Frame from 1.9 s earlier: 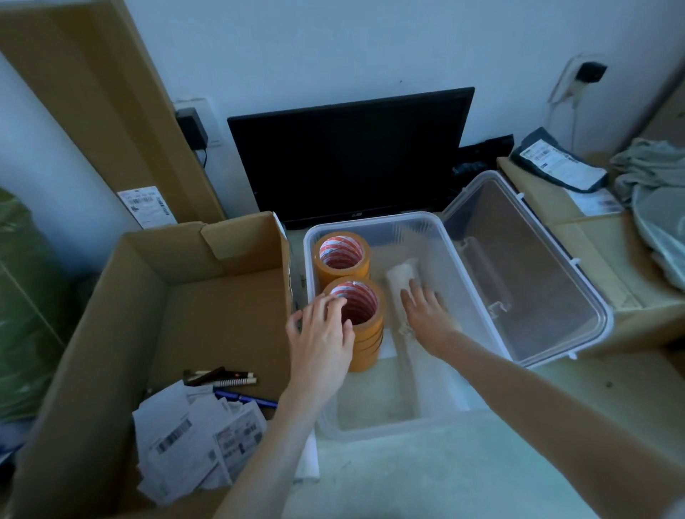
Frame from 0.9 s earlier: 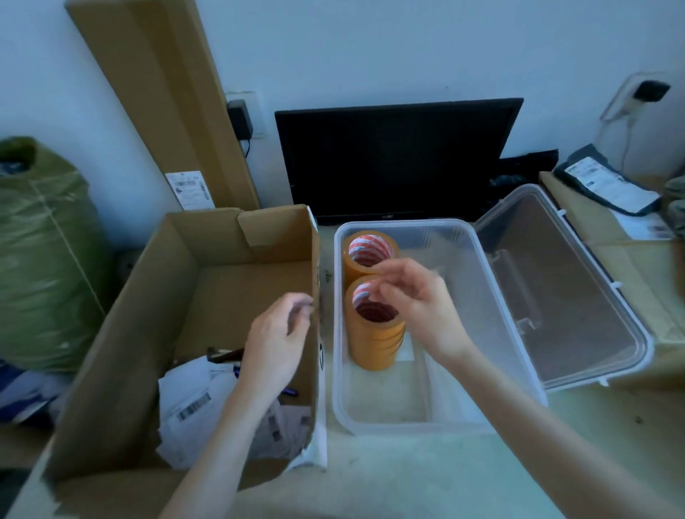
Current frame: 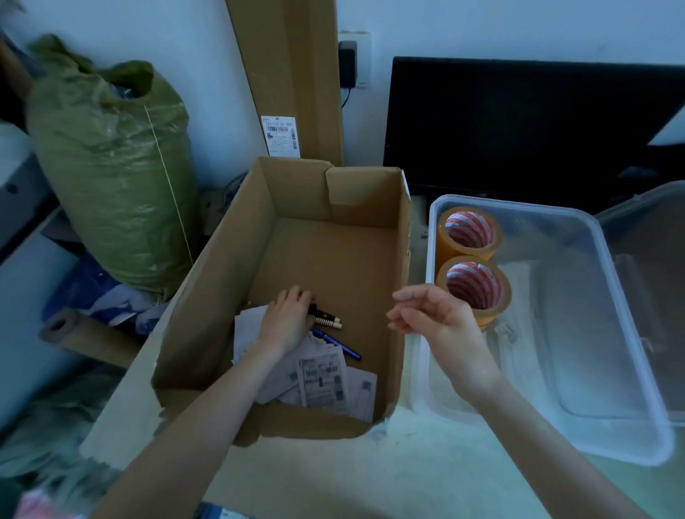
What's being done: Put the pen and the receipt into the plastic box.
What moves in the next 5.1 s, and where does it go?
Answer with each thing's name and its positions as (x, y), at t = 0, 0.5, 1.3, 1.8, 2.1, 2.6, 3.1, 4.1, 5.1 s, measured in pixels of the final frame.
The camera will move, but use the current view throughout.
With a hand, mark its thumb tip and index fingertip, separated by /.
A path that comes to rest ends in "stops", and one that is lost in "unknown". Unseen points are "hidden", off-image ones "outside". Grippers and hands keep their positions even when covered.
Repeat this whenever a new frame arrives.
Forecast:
bunch of black, clear and maroon pens: (318, 312) (320, 316) (334, 258) (362, 274) (375, 280) (388, 285) (399, 273) (510, 264) (489, 331)
left hand: (312, 312)/(312, 297) (307, 310)/(320, 302) (315, 238)/(323, 227) (347, 252)/(359, 243) (350, 256)/(355, 249) (349, 232)/(356, 222) (385, 214)/(394, 207) (456, 219)/(472, 201) (384, 253)/(400, 248)
right hand: (403, 312)/(394, 300) (408, 309)/(397, 297) (382, 306)/(395, 262) (387, 297)/(381, 284) (398, 283)/(393, 288) (416, 302)/(412, 301) (399, 290)/(393, 295) (485, 286)/(486, 296) (521, 289)/(511, 286)

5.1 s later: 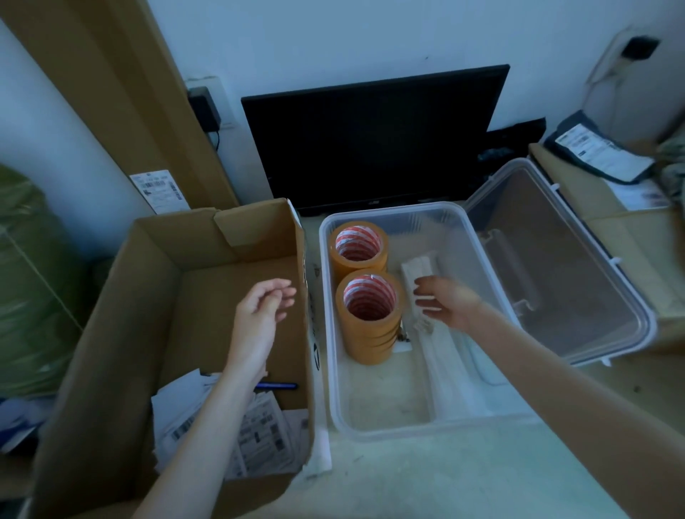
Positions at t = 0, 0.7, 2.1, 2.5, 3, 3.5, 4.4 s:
blue pen and striped white pen: (274, 385) (266, 383) (207, 304) (227, 305) (250, 311) (286, 310) (421, 251)
left hand: (276, 291)/(290, 282) (249, 360)/(255, 342) (211, 302)/(118, 249) (229, 300)/(176, 271) (221, 308)/(221, 306) (245, 317)/(260, 314) (296, 320)/(312, 324)
right hand: (420, 285)/(412, 283) (326, 309)/(314, 306) (313, 330)/(304, 315) (283, 334)/(277, 312) (287, 325)/(285, 307) (323, 302)/(323, 291) (400, 234)/(414, 251)

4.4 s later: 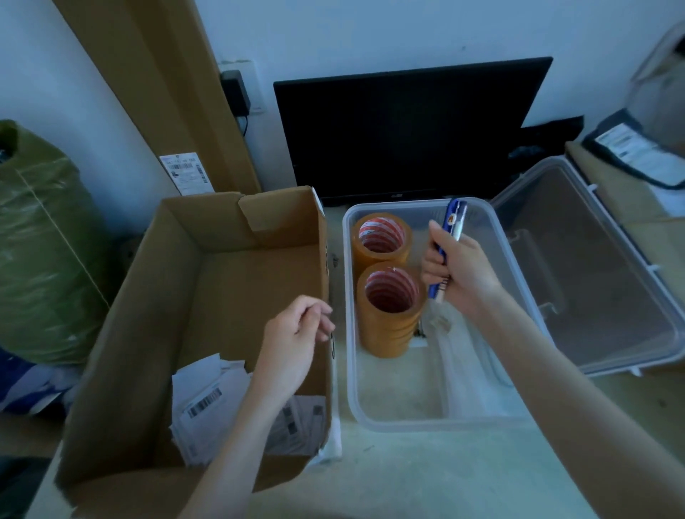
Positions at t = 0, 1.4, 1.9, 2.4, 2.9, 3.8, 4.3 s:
stack of printed receipts: (285, 425) (285, 425) (285, 425) (269, 399) (229, 347) (265, 333) (267, 333)
left hand: (318, 307)/(334, 312) (239, 344)/(248, 337) (260, 405)/(260, 382) (259, 389)/(259, 385) (210, 344)/(221, 345) (223, 371)/(234, 339) (222, 380)/(224, 365)
right hand: (428, 227)/(441, 246) (341, 316)/(330, 313) (259, 350)/(247, 344) (287, 351)/(274, 346) (266, 347)/(279, 329) (284, 337)/(279, 322) (289, 337)/(284, 320)

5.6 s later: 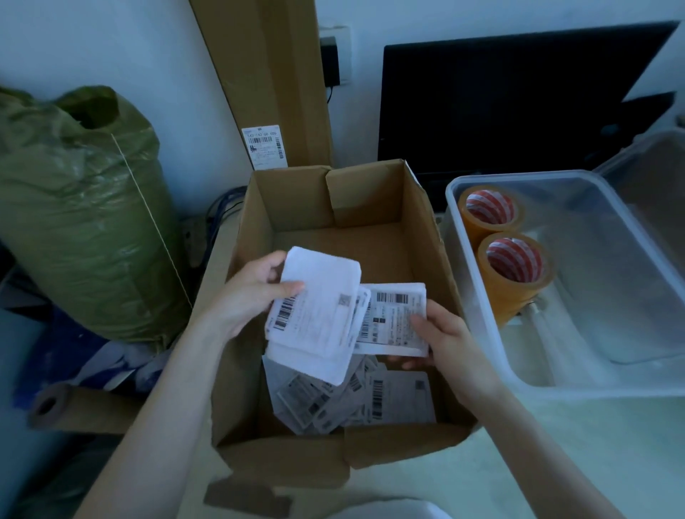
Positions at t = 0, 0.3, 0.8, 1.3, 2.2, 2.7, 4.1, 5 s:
stack of printed receipts: (387, 319) (407, 294) (354, 320) (333, 276) (341, 283) (501, 298) (530, 361) (530, 361)
stack of printed receipts: (334, 393) (334, 393) (334, 393) (334, 393) (334, 393) (334, 393) (334, 393) (340, 355)
left hand: (306, 284)/(310, 264) (307, 279)/(306, 253) (352, 277)/(351, 258) (326, 284)/(323, 268) (336, 283)/(331, 273) (464, 277)/(475, 270) (391, 293)/(400, 294) (315, 357)/(319, 353)
right hand: (412, 310)/(394, 305) (430, 291)/(413, 281) (376, 299)/(381, 278) (358, 279)/(355, 269) (362, 273)/(355, 271) (529, 300)/(522, 296) (546, 305)/(537, 299) (394, 325)/(383, 321)

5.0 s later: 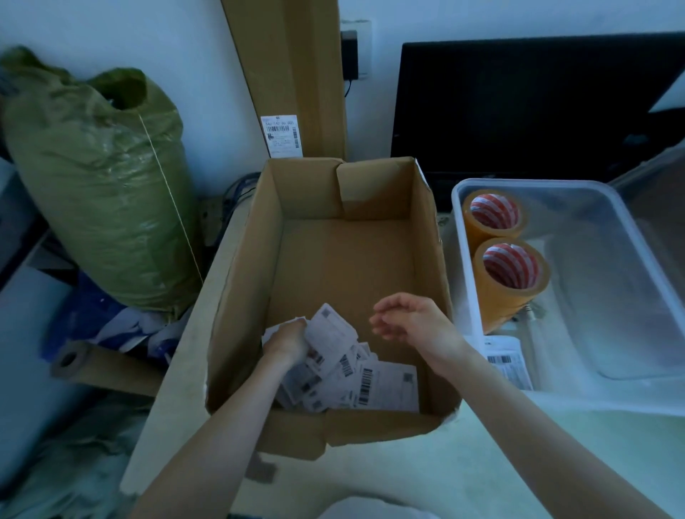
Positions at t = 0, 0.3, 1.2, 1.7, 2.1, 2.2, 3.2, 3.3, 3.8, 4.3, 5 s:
stack of printed receipts: (327, 339) (317, 307) (348, 304) (358, 306) (367, 302) (369, 296) (495, 298) (511, 311) (498, 363) (516, 361) (516, 361)
left hand: (311, 340)/(315, 337) (306, 307)/(307, 300) (332, 301)/(339, 284) (332, 315)/(322, 299) (344, 300)/(332, 301) (348, 288)/(339, 291) (452, 274)/(466, 279) (456, 276)/(470, 279) (425, 284)/(444, 284) (424, 291)/(442, 290) (355, 351)/(355, 336)
right hand: (384, 317)/(374, 312) (387, 317)/(379, 302) (374, 307)/(367, 308) (390, 292)/(377, 292) (376, 304)/(365, 295) (380, 300)/(368, 290) (508, 306)/(504, 306) (526, 320)/(529, 319) (515, 363)/(510, 353) (533, 339)/(519, 327) (421, 317)/(413, 308)

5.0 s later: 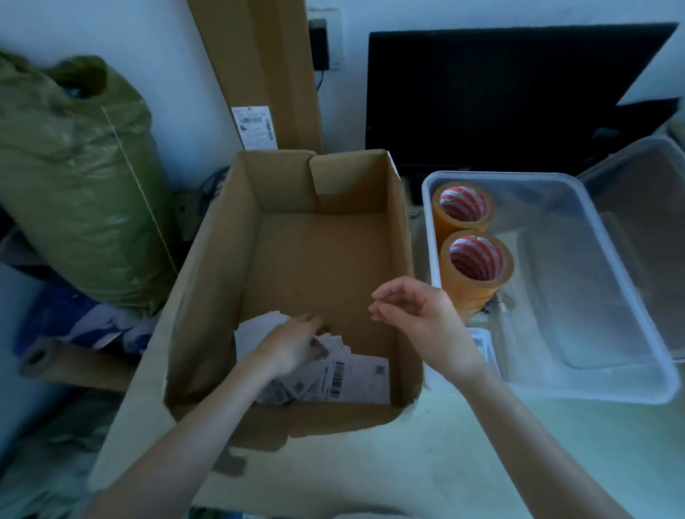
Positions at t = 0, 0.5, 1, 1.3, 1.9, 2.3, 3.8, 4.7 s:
stack of printed receipts: (356, 380) (354, 377) (334, 326) (352, 318) (382, 300) (381, 302) (387, 279) (472, 353)
left hand: (325, 345)/(326, 329) (338, 361)/(337, 361) (311, 321)/(308, 323) (321, 298)/(319, 294) (292, 369)/(287, 344) (279, 323)/(281, 316) (353, 262)/(370, 257) (417, 292)/(428, 288)
right hand: (382, 309)/(373, 300) (382, 319)/(375, 308) (362, 314)/(363, 287) (368, 307)/(357, 300) (402, 299)/(393, 283) (401, 300)/(389, 285) (405, 284)/(399, 267) (496, 341)/(496, 338)

